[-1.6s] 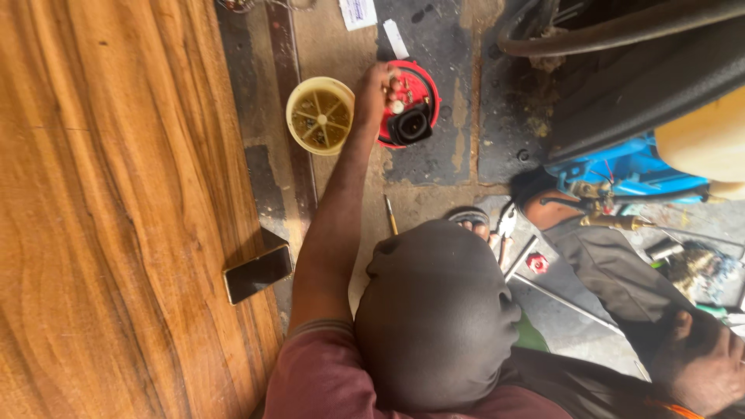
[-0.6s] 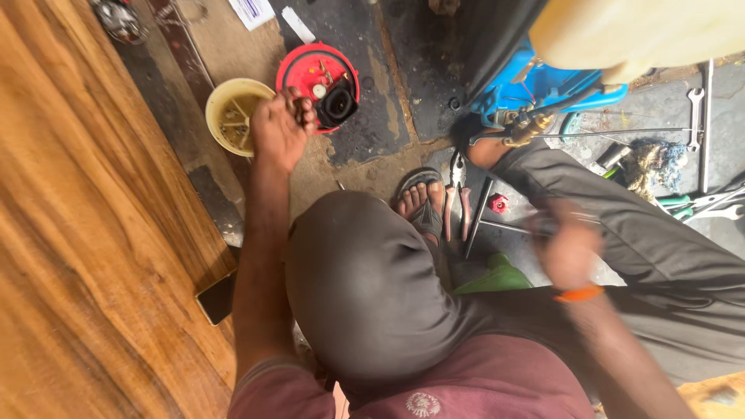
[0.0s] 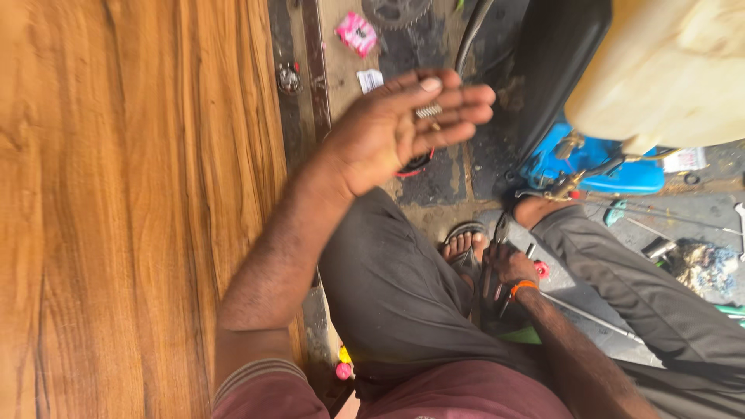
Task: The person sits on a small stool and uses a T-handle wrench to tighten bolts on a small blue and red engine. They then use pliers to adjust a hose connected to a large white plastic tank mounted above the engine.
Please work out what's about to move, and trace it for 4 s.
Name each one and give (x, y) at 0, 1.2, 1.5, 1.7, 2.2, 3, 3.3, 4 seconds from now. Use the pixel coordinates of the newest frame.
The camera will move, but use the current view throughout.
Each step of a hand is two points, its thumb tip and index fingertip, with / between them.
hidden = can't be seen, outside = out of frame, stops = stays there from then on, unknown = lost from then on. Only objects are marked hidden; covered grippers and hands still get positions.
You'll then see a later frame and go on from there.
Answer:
pink-handled pliers: (498, 242) (607, 202) (595, 206) (612, 227) (544, 233) (554, 218) (551, 218) (549, 227)
small metal coil spring: (428, 112) hidden hidden (521, 169) (531, 178) (546, 177) (543, 183) (550, 187)
left hand: (427, 86)/(451, 87) (568, 199)/(569, 217) (559, 206)/(564, 204) (515, 178)/(518, 167) (524, 186)/(528, 169) (540, 188)/(541, 169) (537, 191)/(539, 173) (535, 193)/(533, 179)
right hand: (495, 253)/(502, 247) (583, 232)/(611, 206) (588, 233)/(608, 215) (595, 235)/(593, 252) (533, 276)/(537, 265) (517, 288)/(523, 210) (516, 286)/(521, 216) (508, 279)/(520, 221)

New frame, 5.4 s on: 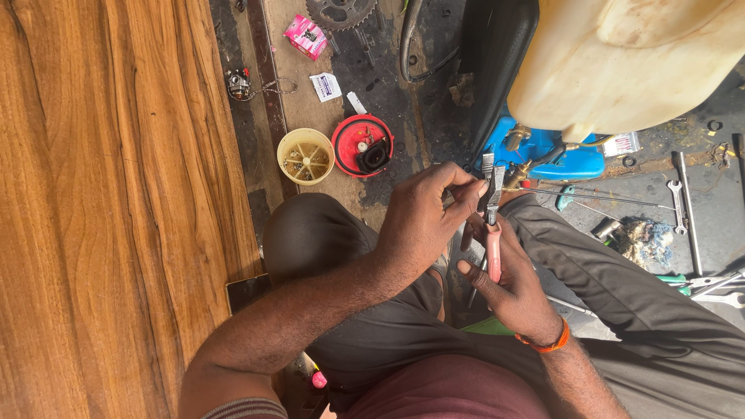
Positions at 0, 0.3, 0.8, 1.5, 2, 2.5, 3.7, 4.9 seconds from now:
pink-handled pliers: (491, 218) (494, 218) (495, 226) (460, 229) (469, 238) stops
brass valve fitting on black hose: (517, 177) (517, 177) (517, 177) (517, 177) (517, 177) (516, 176) (560, 211) (578, 209)
left hand: (482, 190)/(470, 188) (484, 190)/(473, 189) (479, 192)/(472, 194) (474, 188)/(470, 172) (484, 235)/(467, 232) (489, 172)/(489, 191) (558, 178)/(565, 208) (577, 180)/(577, 213)
right hand: (461, 269)/(471, 215) (462, 267)/(469, 219) (467, 277)/(469, 234) (451, 255)/(457, 240) (480, 255)/(478, 235) (514, 176)/(533, 178) (619, 249)/(610, 245) (597, 218)/(607, 198)

